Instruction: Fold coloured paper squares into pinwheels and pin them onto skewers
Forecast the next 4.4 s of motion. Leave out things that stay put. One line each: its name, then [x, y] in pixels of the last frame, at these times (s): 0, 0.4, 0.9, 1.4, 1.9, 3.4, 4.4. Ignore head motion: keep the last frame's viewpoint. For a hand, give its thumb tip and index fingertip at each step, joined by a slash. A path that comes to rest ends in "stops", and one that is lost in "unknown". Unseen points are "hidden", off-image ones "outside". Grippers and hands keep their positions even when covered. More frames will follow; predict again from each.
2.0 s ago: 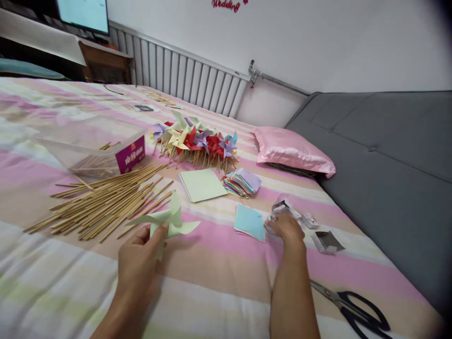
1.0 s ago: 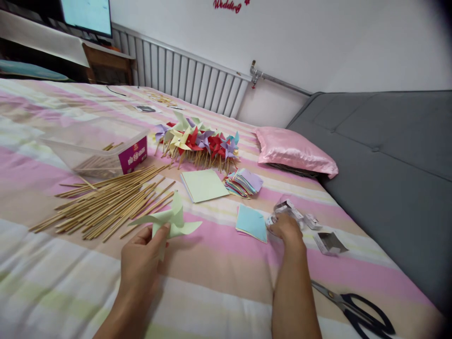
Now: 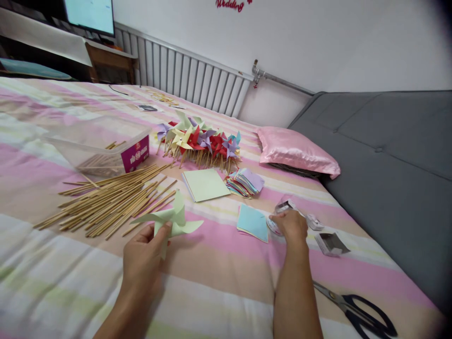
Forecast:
right hand: [272, 216]/[277, 219] [272, 217]/[274, 220] [272, 217]/[274, 216] [270, 219]/[270, 222] [274, 215]/[281, 208] [272, 203]/[273, 198] [206, 224]/[199, 222]

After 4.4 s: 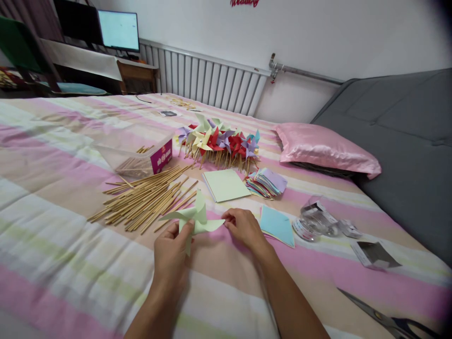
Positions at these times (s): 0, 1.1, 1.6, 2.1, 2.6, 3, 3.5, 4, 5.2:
small metal pin: hidden hidden hidden [224, 219] [203, 228] stops
left hand: [198, 219]/[193, 222] [196, 219]/[192, 223] [198, 219]/[193, 224] [201, 222]/[199, 226] [204, 225]/[202, 232] [205, 223]/[202, 233] [205, 223]/[203, 230] [205, 223]/[203, 229] [206, 223]/[203, 234]
right hand: [229, 223]/[221, 221] [231, 222]/[223, 219] [231, 223]/[225, 224] [224, 217]/[222, 217] [210, 229]/[202, 229] [209, 228]/[206, 227] stops

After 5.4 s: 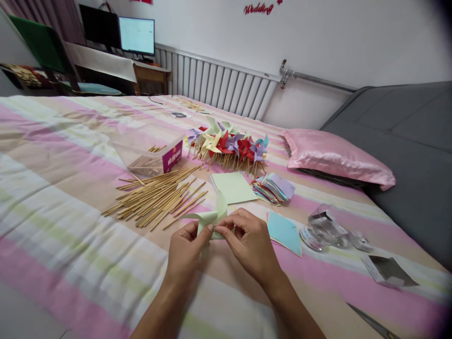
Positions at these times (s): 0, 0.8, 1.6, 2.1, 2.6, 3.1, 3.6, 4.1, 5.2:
right hand: [219, 227]/[216, 230] [221, 227]/[218, 229] [219, 227]/[225, 224] [217, 227]/[223, 207] [217, 227]/[214, 220] [216, 228]/[214, 223] stops

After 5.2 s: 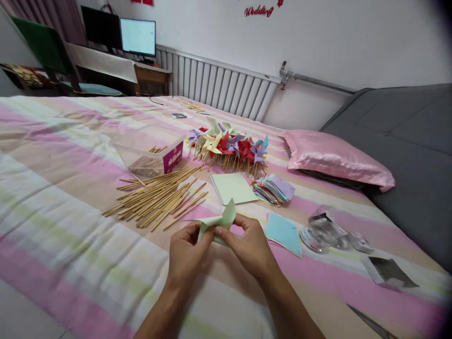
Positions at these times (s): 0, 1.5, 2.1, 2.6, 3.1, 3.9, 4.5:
left hand: [217, 228]/[217, 227] [218, 228]/[217, 227] [219, 228]/[218, 228] [216, 227]/[210, 239] [214, 226]/[206, 242] [215, 226]/[210, 237] [214, 225]/[210, 233]
right hand: [217, 229]/[212, 225] [216, 229]/[212, 224] [216, 229]/[213, 224] [215, 226]/[228, 220] [213, 228]/[219, 227] [217, 226]/[214, 226] [216, 228]/[211, 227]

